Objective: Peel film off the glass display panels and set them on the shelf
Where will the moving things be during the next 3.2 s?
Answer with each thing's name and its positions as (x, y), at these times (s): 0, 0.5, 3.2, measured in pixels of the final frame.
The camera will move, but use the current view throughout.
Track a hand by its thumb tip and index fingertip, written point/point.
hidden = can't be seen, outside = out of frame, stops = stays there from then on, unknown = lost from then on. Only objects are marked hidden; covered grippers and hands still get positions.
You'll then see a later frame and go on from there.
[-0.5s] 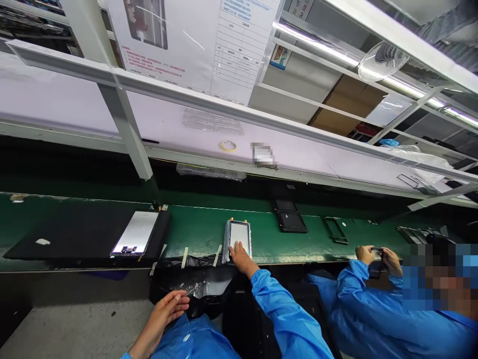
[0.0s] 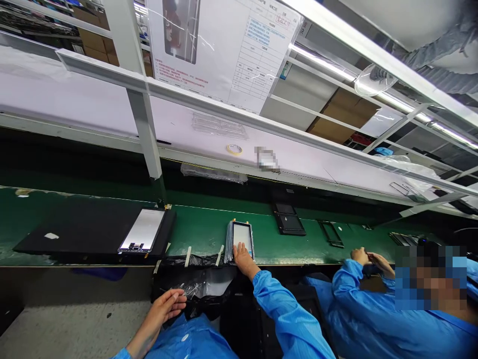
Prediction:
clear glass touch panel: (241, 239) (240, 240) (155, 329)
clear protective film: (199, 289) (212, 290) hidden
left hand: (179, 290)/(184, 293) (199, 282)/(201, 286) (147, 338)/(166, 315)
right hand: (240, 257)/(234, 247) (238, 257)/(234, 251) (279, 287)/(281, 283)

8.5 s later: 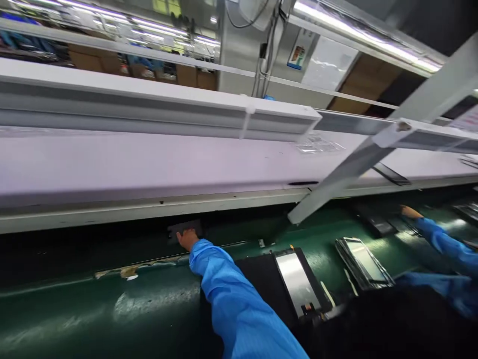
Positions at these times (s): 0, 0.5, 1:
silver-backed display panel: hidden (168, 291) (225, 336)

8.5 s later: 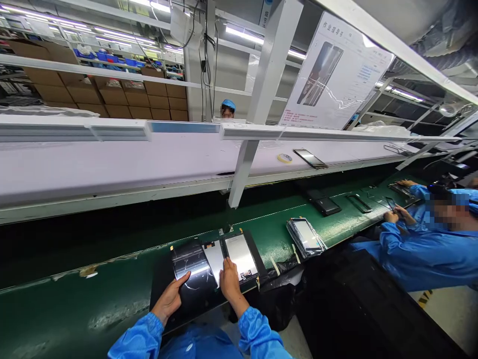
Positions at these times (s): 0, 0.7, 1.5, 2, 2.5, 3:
glossy dark flexible sheet: (193, 271) (198, 273) (181, 281) (182, 277) stops
left hand: (193, 273)/(196, 270) (198, 272)/(196, 272) (180, 279)/(174, 274) (178, 275)/(172, 270) (174, 277)/(163, 268) (175, 278)/(164, 269)
right hand: (223, 271)/(224, 260) (224, 269)/(221, 261) (229, 282)/(227, 274) (226, 288)/(224, 279) (220, 292)/(218, 283) (218, 292)/(215, 283)

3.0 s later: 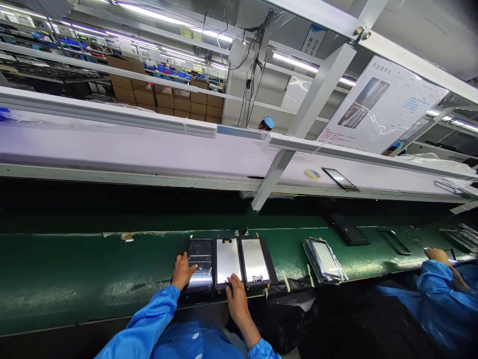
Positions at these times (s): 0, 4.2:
glossy dark flexible sheet: (200, 265) (192, 259)
left hand: (193, 264)/(184, 253) (106, 276)/(112, 276)
right hand: (229, 288)/(226, 279) (179, 296)/(180, 280)

